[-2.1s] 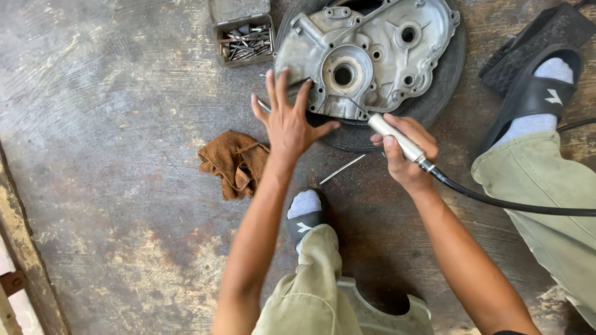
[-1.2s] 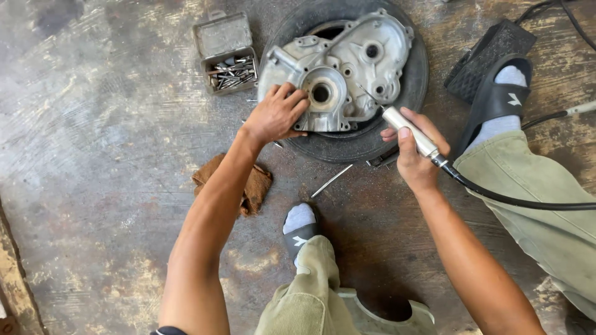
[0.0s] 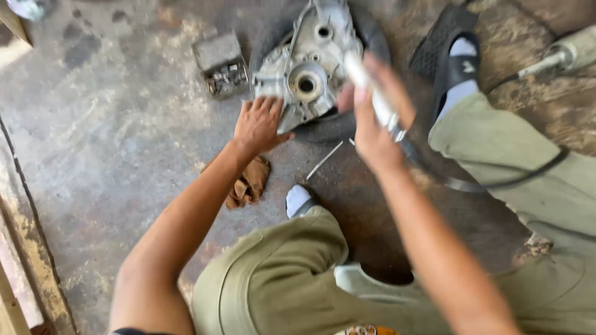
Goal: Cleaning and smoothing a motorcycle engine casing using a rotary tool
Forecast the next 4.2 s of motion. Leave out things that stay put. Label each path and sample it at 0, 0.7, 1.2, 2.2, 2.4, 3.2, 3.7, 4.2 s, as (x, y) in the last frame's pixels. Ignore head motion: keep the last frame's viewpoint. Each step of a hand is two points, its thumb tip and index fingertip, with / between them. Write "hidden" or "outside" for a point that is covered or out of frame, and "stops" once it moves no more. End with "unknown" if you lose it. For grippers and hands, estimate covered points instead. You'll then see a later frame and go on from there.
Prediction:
silver rotary tool with black flexible shaft: (374, 95) (349, 146) (344, 144) (329, 147) (330, 147) (328, 145) stops
left hand: (293, 136)/(279, 95) (335, 128)/(335, 134) (344, 139)/(335, 136) (331, 137)/(298, 100) stops
right hand: (356, 89)/(366, 56) (333, 171)/(337, 180) (343, 149)/(343, 146) (329, 148)/(323, 145) (329, 148)/(323, 145) (327, 146)/(321, 144) (326, 142)/(319, 138) (324, 144)/(321, 137)

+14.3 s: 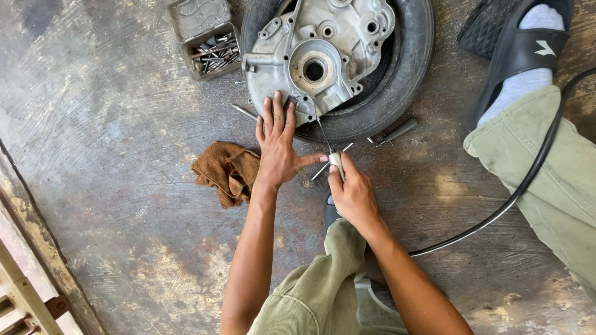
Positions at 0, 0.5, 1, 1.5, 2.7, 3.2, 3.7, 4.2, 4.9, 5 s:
silver rotary tool with black flexible shaft: (336, 164) (335, 163) (334, 164) (331, 163) (329, 167) (324, 167) stops
left hand: (332, 160)/(293, 101) (332, 160)/(293, 101) (331, 160)/(293, 101) (329, 160)/(294, 100) (325, 150)/(290, 105) (327, 168)/(288, 105) stops
right hand: (332, 171)/(331, 157) (330, 169)/(329, 156) (329, 170)/(329, 156) (328, 170)/(327, 155) (324, 172)/(325, 155) (319, 172)/(318, 155) (317, 172)/(314, 158) stops

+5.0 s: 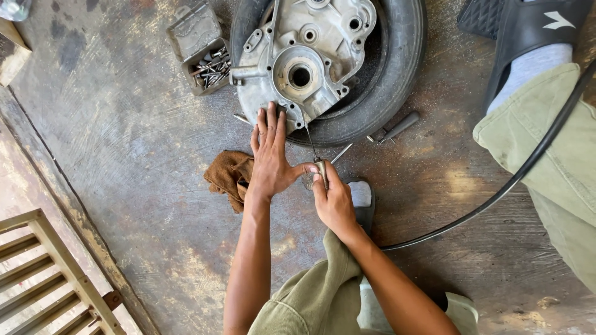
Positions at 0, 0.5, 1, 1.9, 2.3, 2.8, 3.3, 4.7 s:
silver rotary tool with black flexible shaft: (321, 171) (322, 172) (324, 171) (325, 166) (328, 158) stops
right hand: (317, 177)/(313, 165) (317, 178)/(314, 165) (319, 177)/(317, 162) (321, 171)/(317, 160) (324, 163)/(322, 150) (325, 165)/(319, 156) (328, 166)/(321, 156) (325, 161)/(321, 151)

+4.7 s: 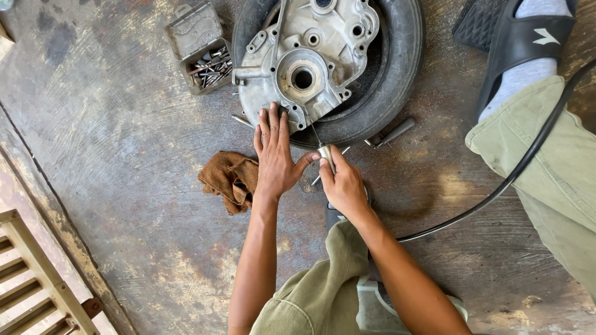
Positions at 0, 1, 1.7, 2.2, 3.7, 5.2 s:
silver aluminum engine casing: (304, 59) (298, 55) (298, 39) (311, 34) (276, 48) (242, 70)
silver rotary tool with black flexible shaft: (327, 157) (370, 112) (370, 59) (378, 61) (313, 103) (419, 72)
left hand: (323, 156)/(284, 113) (320, 130)/(271, 106) (304, 101)/(255, 76) (318, 119)/(275, 76) (267, 115)/(261, 87) (238, 88)/(241, 77)
right hand: (323, 162)/(319, 152) (363, 108)/(366, 102) (341, 67)/(361, 56) (349, 65)/(368, 58) (278, 90)/(302, 90) (400, 63)/(407, 58)

